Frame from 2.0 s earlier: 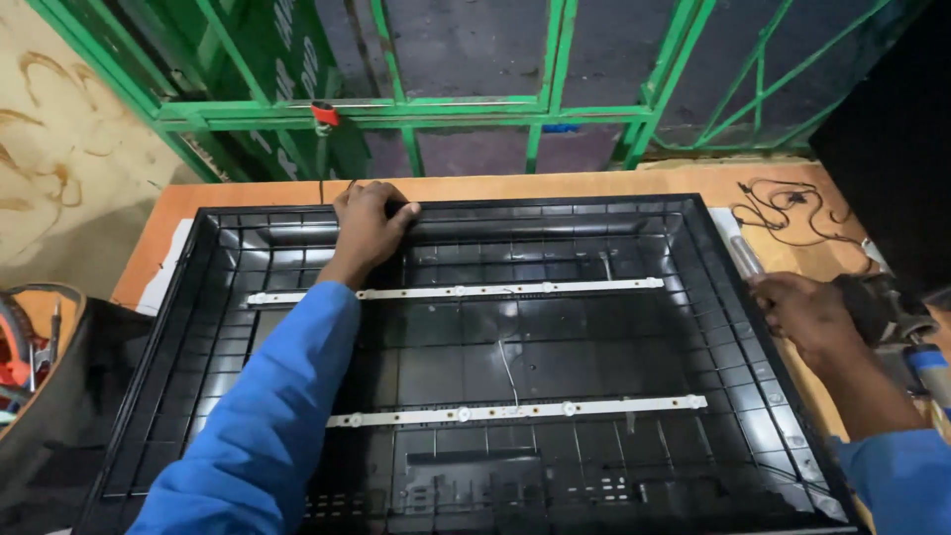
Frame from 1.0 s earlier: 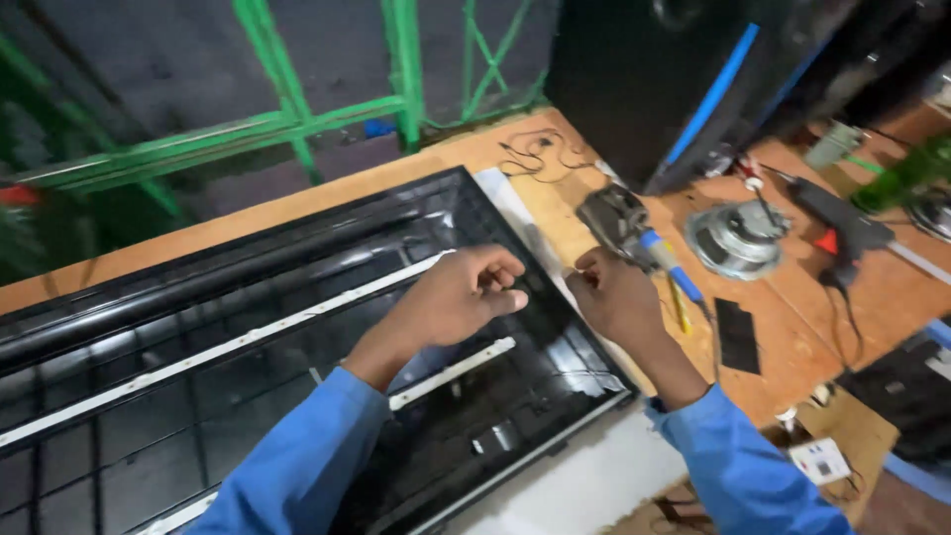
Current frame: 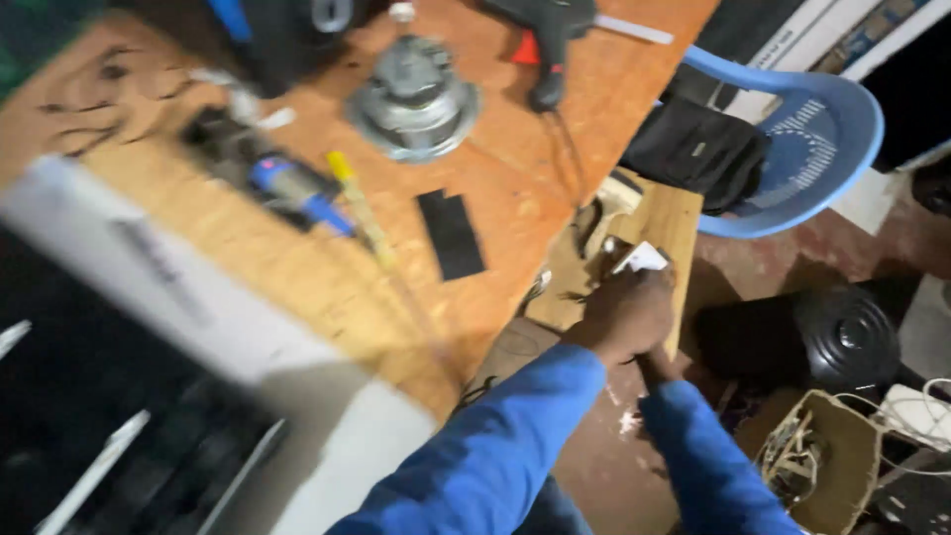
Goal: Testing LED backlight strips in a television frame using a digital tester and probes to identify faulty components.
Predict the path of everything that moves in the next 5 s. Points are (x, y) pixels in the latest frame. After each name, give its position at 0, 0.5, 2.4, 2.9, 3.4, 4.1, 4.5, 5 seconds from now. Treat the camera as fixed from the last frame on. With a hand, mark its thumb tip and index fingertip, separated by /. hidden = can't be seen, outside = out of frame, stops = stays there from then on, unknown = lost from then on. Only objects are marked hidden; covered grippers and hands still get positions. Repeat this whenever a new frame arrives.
white digital LED tester: (643, 260) (636, 261) outside outside outside stops
left hand: (659, 301)/(648, 295) (636, 268)/(616, 262) outside outside outside outside unknown
right hand: (608, 283)/(619, 277) (628, 272)/(641, 289) (353, 526)/(345, 514) unknown

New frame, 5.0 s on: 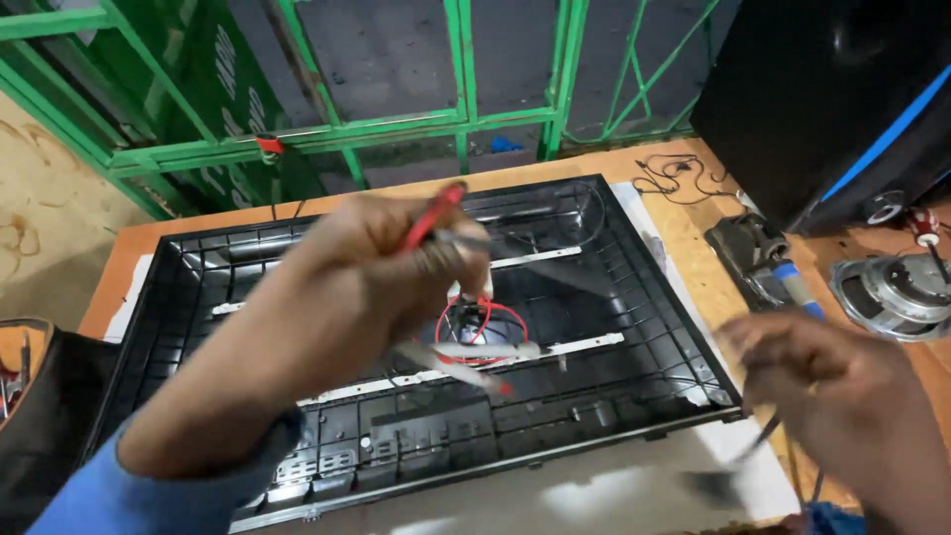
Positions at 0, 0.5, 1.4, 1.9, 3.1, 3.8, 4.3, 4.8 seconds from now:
red-tipped test probe with red lead: (453, 369) (464, 343) (513, 330) (561, 378) outside outside outside outside
grey test probe with black lead: (483, 351) (486, 348) (490, 345) (548, 369) outside outside outside outside
black power cord with plug: (721, 483) (475, 393) (556, 401) (742, 419) outside outside outside (519, 486)
left hand: (487, 260)/(482, 302) (456, 211)/(465, 195) (500, 362)/(515, 375) (565, 371)/(572, 349) outside outside outside outside
right hand: (737, 365)/(715, 374) (506, 380)/(480, 355) (557, 325)/(537, 348) (765, 445)/(754, 413) outside outside outside outside

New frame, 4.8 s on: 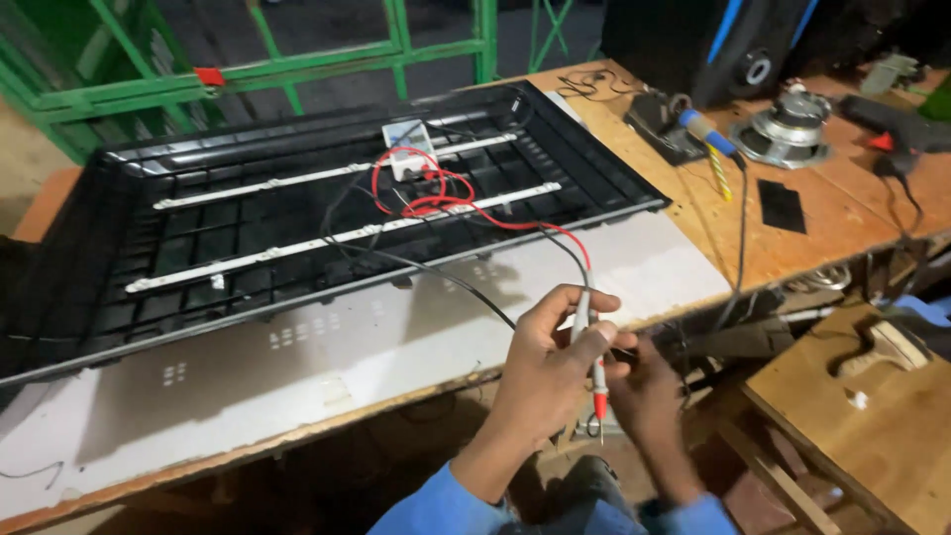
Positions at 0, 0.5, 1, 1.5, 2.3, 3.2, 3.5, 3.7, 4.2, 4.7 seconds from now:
red-tipped test probe with red lead: (596, 369) (529, 176) outside (431, 78) (527, 128) (464, 162) (463, 159) (435, 157) (475, 108) (376, 196)
grey test probe with black lead: (580, 327) (519, 191) outside (175, 69) (302, 97) (302, 132) (288, 136) (241, 130) (154, 120) (236, 121)
left hand: (610, 331)/(614, 313) (526, 195)/(550, 177) outside (128, 27)/(180, 41) (289, 120)/(305, 112) (290, 150)/(315, 143) (274, 153)/(294, 140) (224, 154)/(243, 141) (122, 139)/(156, 136) (222, 146)/(242, 135)
right hand: (611, 357)/(615, 355) (583, 312)/(577, 283) outside (398, 98)/(422, 94) (499, 128)/(516, 154) (444, 170)/(451, 178) (446, 160)/(448, 175) (411, 155)/(419, 172) (454, 111)/(455, 124) (358, 199)/(358, 203)

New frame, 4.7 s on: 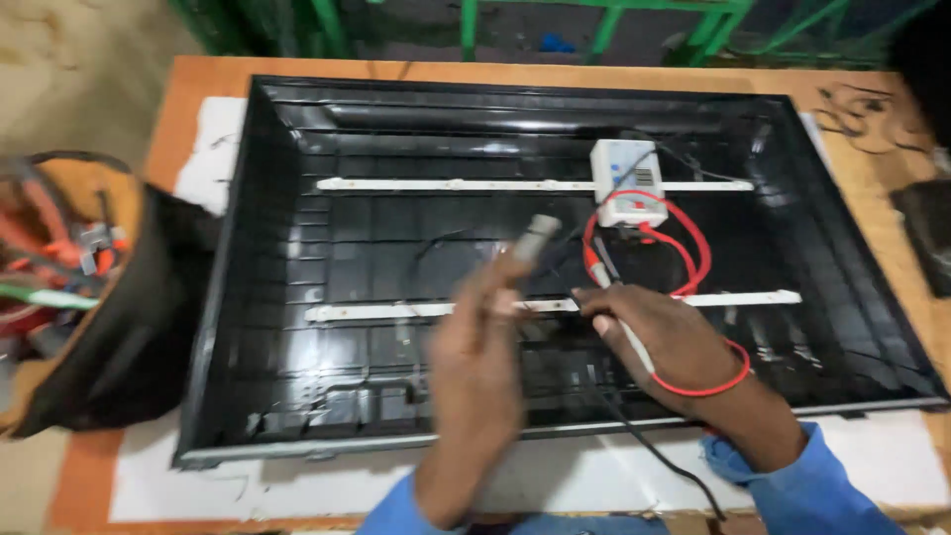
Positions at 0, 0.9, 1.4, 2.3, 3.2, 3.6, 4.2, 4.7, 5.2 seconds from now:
red-tipped test probe with red lead: (624, 324) (628, 293) (782, 238) (649, 127) (644, 126) (651, 129) (783, 112) (725, 299) (712, 311)
grey test probe with black lead: (525, 250) (418, 255) (511, 268) (527, 272) (539, 284) (549, 288) (569, 289) (589, 312) (595, 313)
left hand: (508, 295)/(523, 265) (338, 282)/(363, 266) (502, 272)/(504, 259) (533, 281)/(534, 271) (549, 286)/(557, 271) (560, 291)/(569, 276) (575, 297)/(585, 288) (591, 322)/(613, 298) (596, 326)/(620, 305)
right hand: (603, 325)/(590, 310) (593, 319)/(582, 294) (737, 251)/(745, 223) (613, 175)/(620, 136) (612, 177)/(617, 136) (614, 175)/(621, 138) (753, 100)/(723, 101) (673, 308)/(667, 294) (665, 312)/(659, 305)

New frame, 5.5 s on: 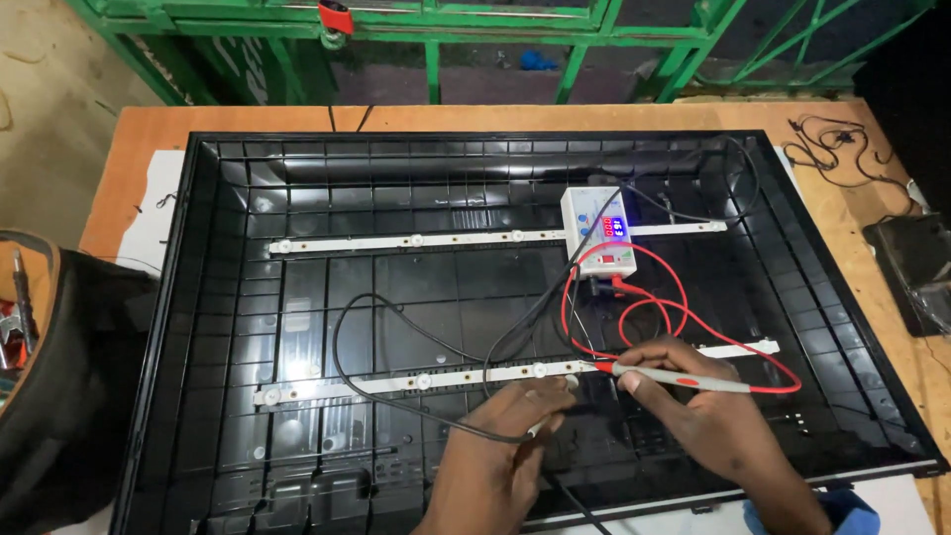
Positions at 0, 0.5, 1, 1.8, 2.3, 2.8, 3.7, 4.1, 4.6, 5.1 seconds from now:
grey test probe with black lead: (553, 404) (552, 405) (556, 401) (566, 395) (566, 393) (568, 391) stops
left hand: (550, 420)/(580, 400) (547, 420)/(579, 399) (554, 421)/(576, 393) (520, 463)/(578, 402) (522, 457)/(578, 408) (525, 458)/(579, 409) (533, 449)/(578, 409) (546, 432)/(580, 409) stops

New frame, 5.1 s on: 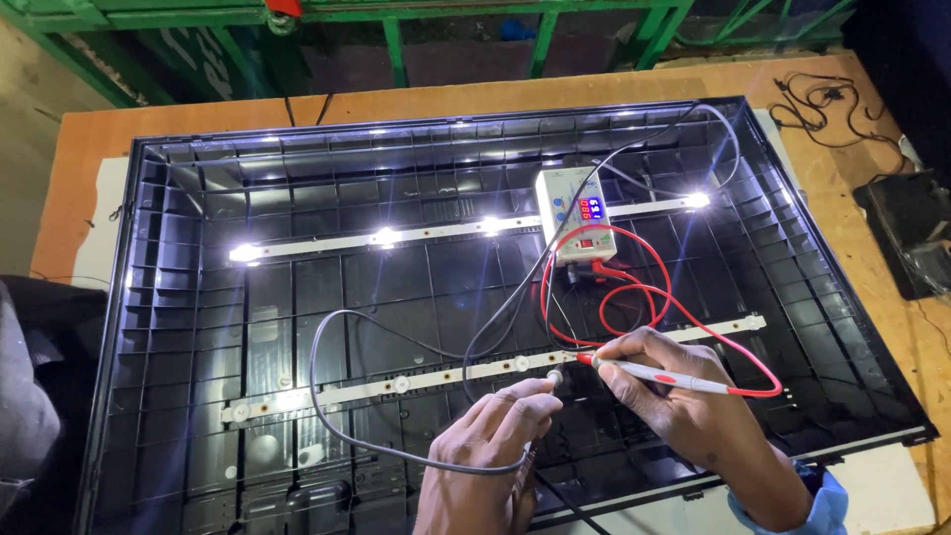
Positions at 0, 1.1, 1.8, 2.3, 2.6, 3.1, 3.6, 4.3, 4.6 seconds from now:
white digital LED tester: (575, 214) (575, 214) (575, 214) (541, 215) (507, 196) (428, 226) stops
red-tipped test probe with red lead: (655, 374) (655, 375) (675, 305) (610, 180) (558, 168) (534, 192) (655, 411) (647, 412) (642, 420)
grey test probe with black lead: (548, 386) (548, 388) (548, 391) (549, 388) (548, 386) (549, 388) (529, 393) (532, 399) (536, 393)
left hand: (518, 438)/(557, 411) (517, 447)/(559, 409) (509, 477)/(561, 409) (507, 476)/(559, 404) (508, 470)/(561, 404) (509, 475)/(561, 399) (529, 421)/(547, 385) (522, 427)/(553, 391) (514, 444)/(552, 392)
right hand: (607, 374)/(599, 364) (605, 375)/(599, 367) (621, 289)/(618, 268) (519, 241)/(584, 183) (485, 242)/(524, 179) (490, 231)/(491, 179) (622, 402)/(604, 373) (613, 403)/(600, 380) (605, 412)/(594, 387)

